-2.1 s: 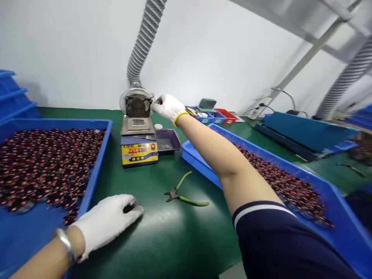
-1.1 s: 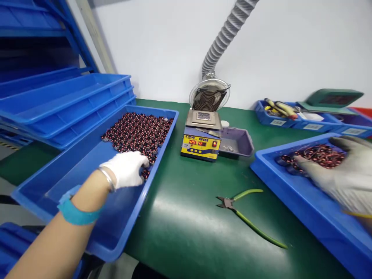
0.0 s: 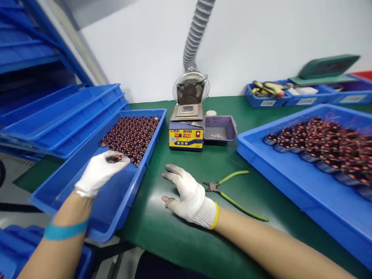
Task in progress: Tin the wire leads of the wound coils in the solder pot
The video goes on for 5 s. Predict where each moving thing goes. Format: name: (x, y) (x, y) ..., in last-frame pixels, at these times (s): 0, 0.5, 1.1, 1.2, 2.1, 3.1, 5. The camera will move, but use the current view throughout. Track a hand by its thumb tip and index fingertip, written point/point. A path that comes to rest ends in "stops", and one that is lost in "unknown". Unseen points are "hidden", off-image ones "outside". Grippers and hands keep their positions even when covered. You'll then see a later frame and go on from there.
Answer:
copper wound coil: (115, 159) (188, 166) (183, 173) (183, 172) (183, 174) (181, 177) (181, 93)
left hand: (135, 162)/(130, 159) (191, 178)/(183, 162) (171, 157)/(173, 151) (174, 170)/(180, 159) (164, 149)/(164, 151) (176, 181)/(175, 164) (182, 171)/(180, 173)
right hand: (164, 198)/(163, 173) (186, 175)/(187, 159) (181, 180)/(182, 164) (182, 180)/(183, 164) (181, 180)/(182, 166) (181, 185)/(181, 168) (179, 93)/(188, 88)

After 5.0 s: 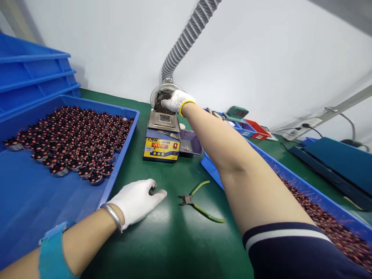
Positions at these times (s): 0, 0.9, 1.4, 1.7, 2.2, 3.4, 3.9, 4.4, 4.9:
copper wound coil: (165, 101) (186, 108) (203, 113) (238, 148) (201, 131) (220, 136) (235, 164) hidden hidden
copper wound coil: hidden hidden hidden hidden hidden hidden hidden (46, 170) (41, 162)
left hand: (165, 189)/(158, 189) (165, 191)/(157, 190) (165, 194)/(158, 190) (165, 195)/(157, 191) (167, 196)/(160, 192) (164, 201)/(158, 193) unknown

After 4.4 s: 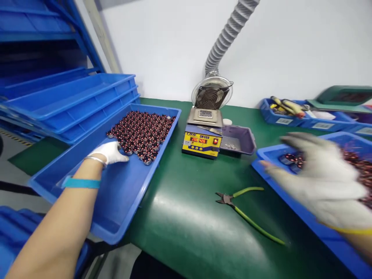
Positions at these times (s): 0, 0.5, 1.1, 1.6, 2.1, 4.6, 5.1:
copper wound coil: (122, 150) (121, 144) (196, 183) (218, 144) hidden (362, 200) (364, 201)
left hand: (131, 154)/(125, 151) (136, 151)/(131, 148) (186, 180)/(195, 167) (187, 177)/(190, 170) (186, 186)/(188, 179) unknown

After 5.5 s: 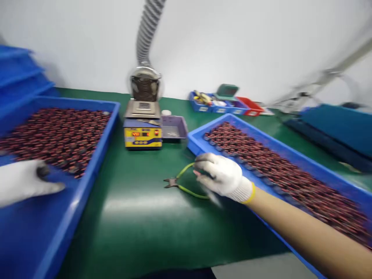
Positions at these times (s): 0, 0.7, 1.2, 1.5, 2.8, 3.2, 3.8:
copper wound coil: hidden (61, 174) (65, 158) (125, 171) hidden hidden (153, 94)
right hand: (196, 172)/(194, 167) (124, 220)/(123, 214) (112, 203)/(115, 172) (120, 185)/(122, 166) unknown

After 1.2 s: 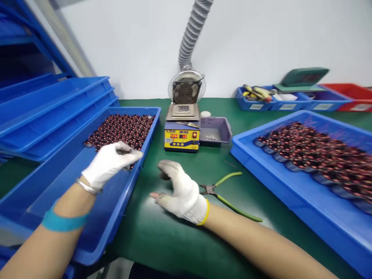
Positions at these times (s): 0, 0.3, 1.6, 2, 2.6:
copper wound coil: (124, 152) (164, 169) hidden hidden (193, 96)
left hand: (141, 153)/(135, 155) (178, 174)/(163, 173) (178, 198)/(175, 177) (178, 195)/(175, 176) (179, 195)/(175, 175)
right hand: (153, 195)/(157, 168) (160, 181)/(162, 164) unknown

